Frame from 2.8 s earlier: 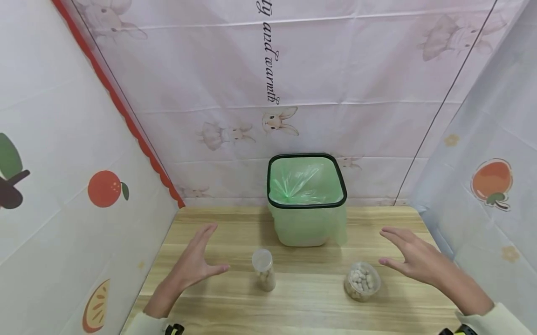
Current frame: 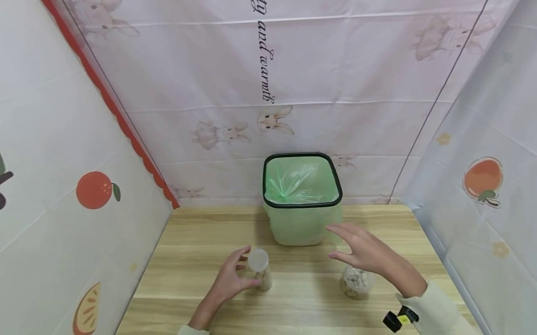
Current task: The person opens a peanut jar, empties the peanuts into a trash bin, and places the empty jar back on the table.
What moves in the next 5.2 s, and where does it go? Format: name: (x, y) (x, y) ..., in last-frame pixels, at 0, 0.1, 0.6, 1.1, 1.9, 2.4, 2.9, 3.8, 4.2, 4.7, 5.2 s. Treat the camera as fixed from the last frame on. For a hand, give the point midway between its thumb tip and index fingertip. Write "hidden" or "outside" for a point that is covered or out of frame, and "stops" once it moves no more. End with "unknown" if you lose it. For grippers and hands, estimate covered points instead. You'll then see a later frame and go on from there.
tall clear plastic jar: (261, 273) (261, 273) (261, 273) (261, 273) (262, 274) (265, 274) (268, 273) (278, 263) (278, 258) stops
round translucent jar lid: (258, 259) (258, 259) (258, 260) (258, 260) (260, 260) (264, 261) (271, 261) (286, 255) (287, 249) stops
bunch of peanuts: (263, 277) (263, 277) (262, 277) (261, 277) (262, 276) (265, 277) (266, 276) (273, 264) (274, 260) stops
left hand: (252, 264) (253, 263) (258, 266) (260, 266) (264, 267) (268, 267) (273, 268) (283, 261) (283, 256) stops
right hand: (325, 240) (323, 239) (315, 240) (305, 242) (296, 248) (290, 254) (287, 257) (286, 255) (284, 251) (282, 250) (280, 249)

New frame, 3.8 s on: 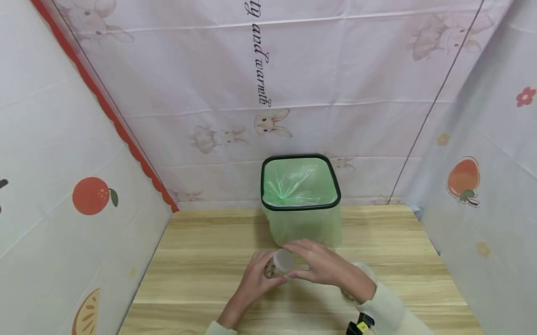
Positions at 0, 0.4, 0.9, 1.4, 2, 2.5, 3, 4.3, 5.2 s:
round translucent jar lid: (284, 261) (284, 255) (286, 255) (287, 255) (292, 262) (295, 265) (294, 266) (295, 263) (296, 261)

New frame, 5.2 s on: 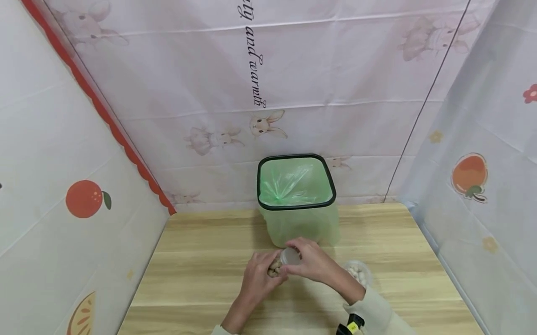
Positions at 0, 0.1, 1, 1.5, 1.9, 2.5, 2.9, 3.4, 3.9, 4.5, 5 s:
right hand: (280, 256) (280, 258) (276, 253) (278, 259) (284, 267) (278, 250) (278, 253) (278, 256) (281, 252) (282, 256) (280, 259)

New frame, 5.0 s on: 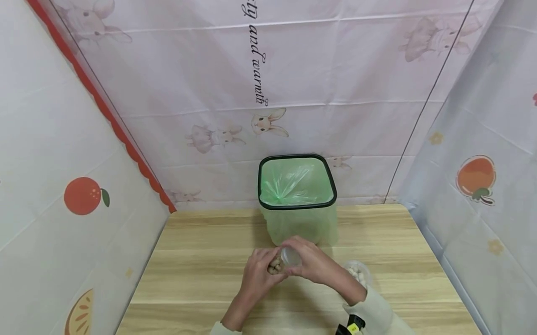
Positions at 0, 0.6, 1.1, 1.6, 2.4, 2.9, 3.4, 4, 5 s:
tall clear plastic jar: (277, 263) (277, 262) (277, 263) (276, 264) (276, 262) (273, 260) (269, 255) (261, 248) (244, 226)
round translucent jar lid: (291, 257) (291, 254) (292, 256) (291, 259) (294, 255) (299, 252) (303, 256) (306, 263) (308, 284)
bunch of peanuts: (275, 265) (274, 265) (275, 266) (274, 266) (274, 264) (271, 262) (266, 257) (259, 251) (241, 228)
left hand: (282, 261) (282, 261) (282, 261) (282, 262) (280, 261) (276, 258) (272, 252) (263, 246) (246, 220)
right hand: (280, 259) (280, 252) (280, 257) (281, 260) (282, 256) (287, 251) (292, 255) (294, 263) (298, 282)

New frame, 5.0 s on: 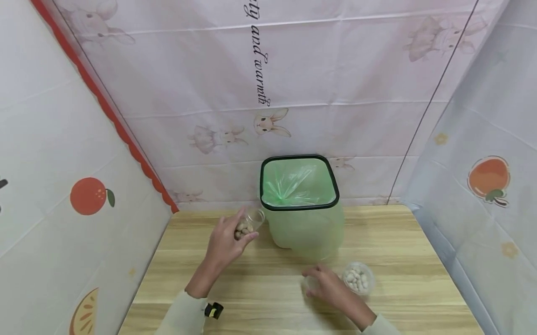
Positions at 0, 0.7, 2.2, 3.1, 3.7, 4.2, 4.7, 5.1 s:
tall clear plastic jar: (246, 226) (242, 212) (237, 196) (234, 192) (232, 191) stops
bunch of peanuts: (243, 229) (238, 215) (210, 197) (209, 192) (208, 190) (209, 186) stops
left hand: (248, 220) (244, 210) (249, 195) (249, 190) (247, 188) (247, 184) stops
right hand: (301, 283) (306, 289) (309, 291) stops

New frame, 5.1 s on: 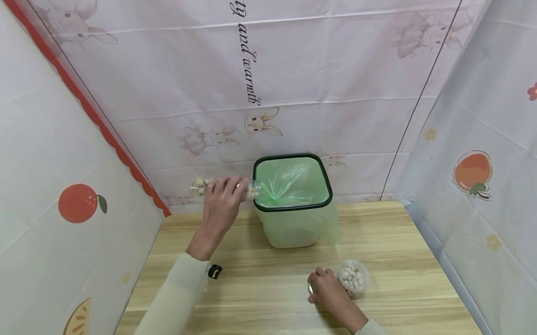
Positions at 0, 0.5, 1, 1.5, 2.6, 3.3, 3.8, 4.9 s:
bunch of peanuts: (201, 186) (203, 186) (204, 189) (205, 189) (251, 194) (253, 192) (256, 191) (282, 204)

